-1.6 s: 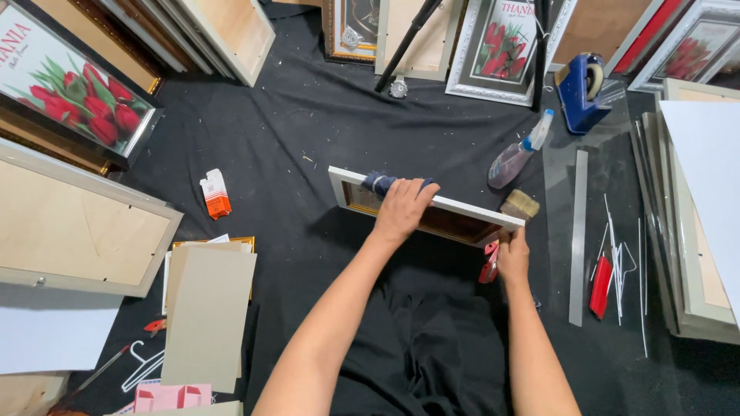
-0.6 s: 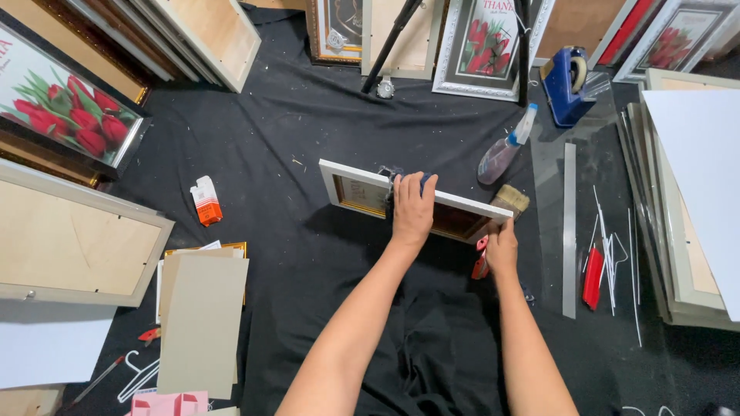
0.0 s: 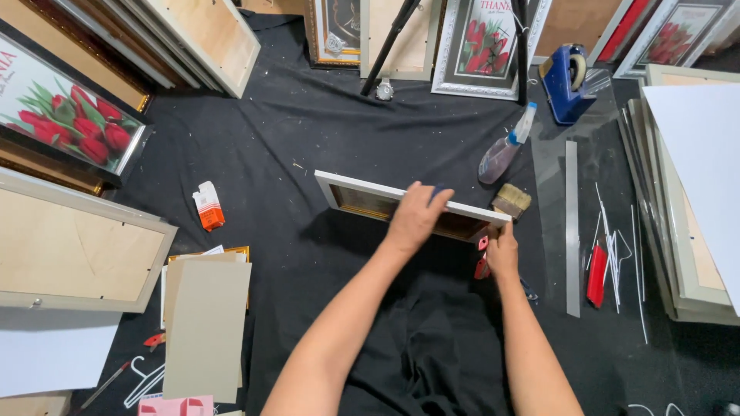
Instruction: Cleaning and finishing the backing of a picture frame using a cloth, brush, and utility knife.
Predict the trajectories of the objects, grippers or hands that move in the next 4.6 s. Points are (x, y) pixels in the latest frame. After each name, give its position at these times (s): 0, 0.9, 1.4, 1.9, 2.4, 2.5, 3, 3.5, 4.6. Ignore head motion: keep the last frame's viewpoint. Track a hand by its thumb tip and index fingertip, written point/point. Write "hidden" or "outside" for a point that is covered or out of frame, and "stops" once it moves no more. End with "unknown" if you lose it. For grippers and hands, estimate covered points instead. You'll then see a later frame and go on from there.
light gray picture frame with tulip print and wooden backing: (410, 210) (419, 210) (416, 212) (375, 175) (393, 187) (396, 188) (399, 190) stops
dark blue cloth: (432, 195) (329, 174) (315, 185) (354, 114) (407, 157) (414, 160) (444, 150) (450, 161) (410, 161)
left hand: (450, 208)/(450, 191) (336, 179)/(335, 164) (299, 177)/(296, 166) (395, 139)/(383, 112) (462, 165)/(453, 152) (466, 172)/(457, 158) (467, 180)/(461, 151) (471, 184)/(467, 156) (430, 184)/(425, 157)
right hand: (491, 227)/(502, 212) (497, 227)/(520, 206) (375, 194)/(376, 184) (412, 162)/(412, 154) (446, 179)/(453, 155) (451, 182)/(460, 154) (472, 182)/(460, 165) (461, 185)/(466, 162) (450, 186)/(469, 165)

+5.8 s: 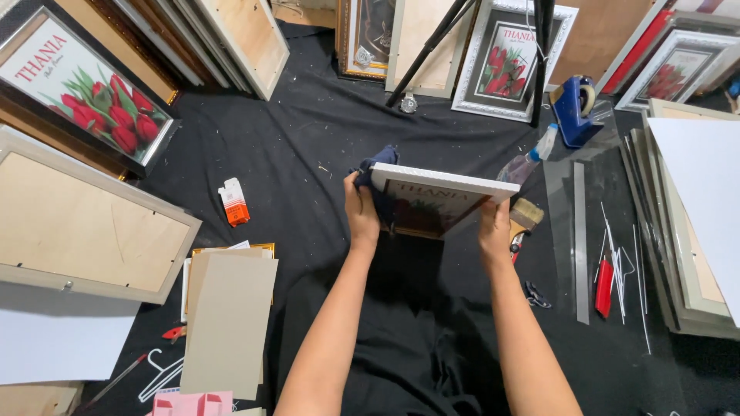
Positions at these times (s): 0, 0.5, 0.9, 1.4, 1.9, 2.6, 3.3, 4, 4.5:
light gray picture frame with tulip print and wooden backing: (437, 201) (432, 203) (435, 198) (458, 194) (417, 203) (422, 220) (416, 221) (419, 220) (431, 223)
dark blue cloth: (375, 170) (334, 177) (370, 190) (392, 178) (421, 190) (459, 216) (468, 219) (451, 216) (354, 194)
left hand: (361, 184)/(365, 173) (320, 184)/(330, 166) (369, 188)/(369, 177) (409, 178)/(401, 169) (480, 203)/(479, 199) (521, 234)/(516, 219) (518, 226)/(527, 215) (499, 226)/(504, 215) (383, 199)/(373, 183)
right hand: (491, 198)/(501, 176) (491, 205)/(495, 181) (490, 202)/(496, 177) (513, 197)/(521, 173) (506, 223)/(522, 202) (510, 232)/(503, 222) (495, 242)/(499, 227) (508, 231)/(497, 218) (517, 227)/(502, 218)

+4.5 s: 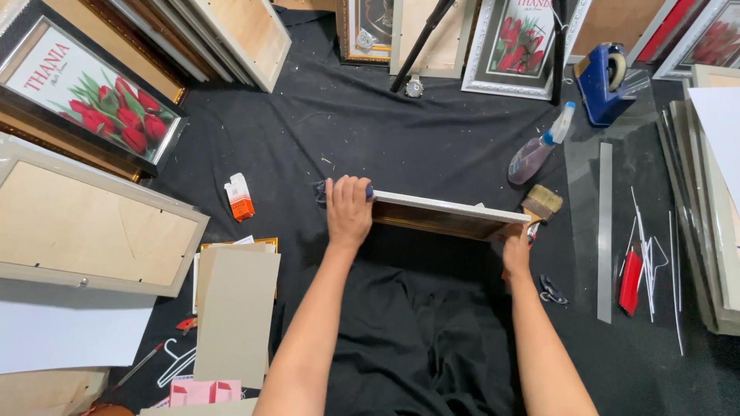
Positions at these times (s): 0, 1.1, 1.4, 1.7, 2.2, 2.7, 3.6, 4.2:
light gray picture frame with tulip print and wooden backing: (434, 216) (417, 214) (417, 213) (424, 215) (432, 215) (433, 214) (431, 214) (424, 213)
dark blue cloth: (345, 191) (432, 221) (465, 219) (433, 211) (384, 198) (351, 192) (347, 197) hidden
left hand: (375, 195)/(366, 179) (490, 227)/(481, 204) (519, 228)/(524, 211) (444, 213)/(453, 198) (380, 199)/(386, 184) (342, 191)/(351, 179) (354, 198)/(349, 185) (515, 223)/(525, 210)
right hand: (525, 221)/(511, 209) (505, 233)/(513, 213) (495, 236)/(502, 217) (506, 228)/(516, 209) (521, 217)/(516, 208) (523, 216)/(519, 209) (518, 218)/(516, 212) (517, 217)/(508, 210)

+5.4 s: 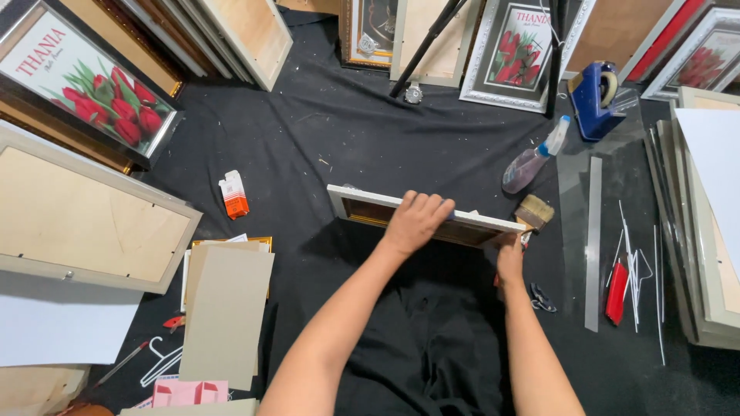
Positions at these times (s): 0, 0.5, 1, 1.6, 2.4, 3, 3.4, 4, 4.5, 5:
light gray picture frame with tulip print and wooden backing: (424, 218) (427, 219) (434, 219) (420, 213) (444, 196) (457, 199) (457, 199) (453, 199) (449, 196) (456, 204)
dark blue cloth: (446, 211) (358, 197) (347, 197) (317, 192) (392, 159) (468, 167) (422, 162) (372, 155) (448, 166) (378, 161)
left hand: (444, 209)/(447, 204) (365, 200)/(359, 185) (353, 195)/(353, 186) (313, 190)/(317, 181) (488, 184)/(471, 156) (563, 196)/(560, 164) (510, 188)/(506, 159) (444, 171)/(446, 148) (533, 195)/(539, 170) (447, 166)/(437, 144)
right hand: (509, 234)/(514, 219) (503, 224)/(528, 205) (383, 215)/(385, 194) (392, 206)/(394, 195) (500, 206)/(499, 164) (547, 187)/(508, 157) (540, 181)/(493, 158) (538, 191)/(492, 163) (533, 194)/(507, 172) (535, 198)/(493, 171)

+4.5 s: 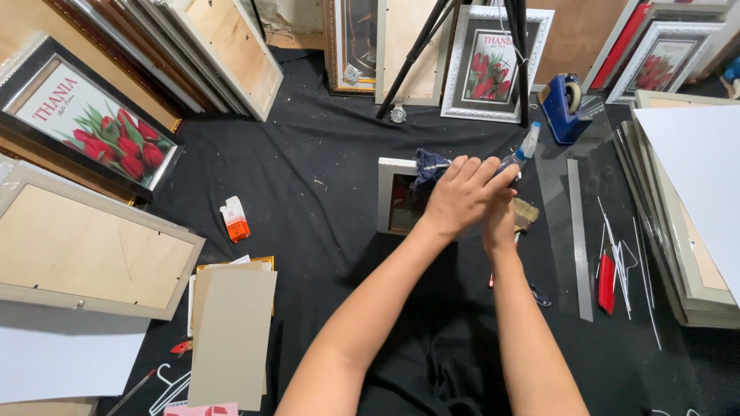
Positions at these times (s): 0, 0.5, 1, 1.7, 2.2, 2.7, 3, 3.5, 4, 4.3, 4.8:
light gray picture frame with tulip print and wooden backing: (439, 200) (445, 203) (439, 203) (442, 195) (442, 198) (461, 191) (410, 209) (412, 222) (413, 225) (409, 229) (409, 232)
dark blue cloth: (435, 169) (372, 169) (443, 173) (379, 164) (375, 208) (356, 207) (366, 202) (377, 236) (386, 247) (382, 256) (381, 258)
left hand: (512, 188)/(515, 166) (433, 168)/(422, 151) (518, 192)/(517, 168) (378, 166)/(372, 149) (384, 204)/(384, 195) (403, 191)/(402, 187) (420, 209)/(425, 208) (428, 239)/(428, 240) (434, 246)/(432, 248) (425, 256)/(424, 258) (409, 258)/(397, 240)
right hand: (514, 191)/(490, 175) (513, 189)/(475, 171) (523, 186)/(487, 166) (514, 183)/(471, 168) (514, 185)/(479, 163) (532, 191)/(523, 184) (539, 212)/(509, 213) (489, 241)/(491, 229) (489, 249)/(491, 244) (478, 258)/(481, 258) (473, 263)/(479, 261)

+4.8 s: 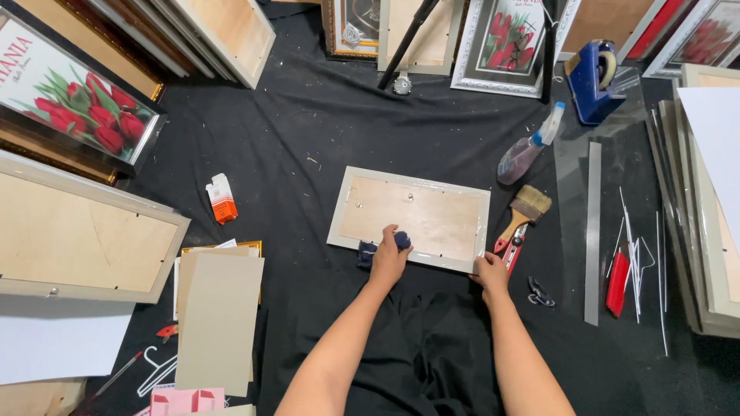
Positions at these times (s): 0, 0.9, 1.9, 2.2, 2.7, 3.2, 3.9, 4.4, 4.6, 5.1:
dark blue cloth: (379, 248) (478, 254) (464, 219) (353, 219) (342, 226) (358, 194) (371, 180) (405, 178) (437, 182) (465, 191)
left hand: (409, 250)/(396, 230) (381, 236)/(368, 224) (351, 245)/(334, 217) (340, 241)/(335, 218) (317, 215)/(322, 221) (353, 229)/(332, 216) (367, 241)/(342, 205) stops
right hand: (478, 255)/(485, 252) (487, 251)/(494, 244) (468, 232)/(476, 214) (361, 233)/(358, 209) (355, 231)/(338, 221) (373, 200)/(360, 187) (377, 196)/(373, 176) (410, 191)/(405, 174) (440, 178)/(446, 187) (472, 201)/(462, 188)

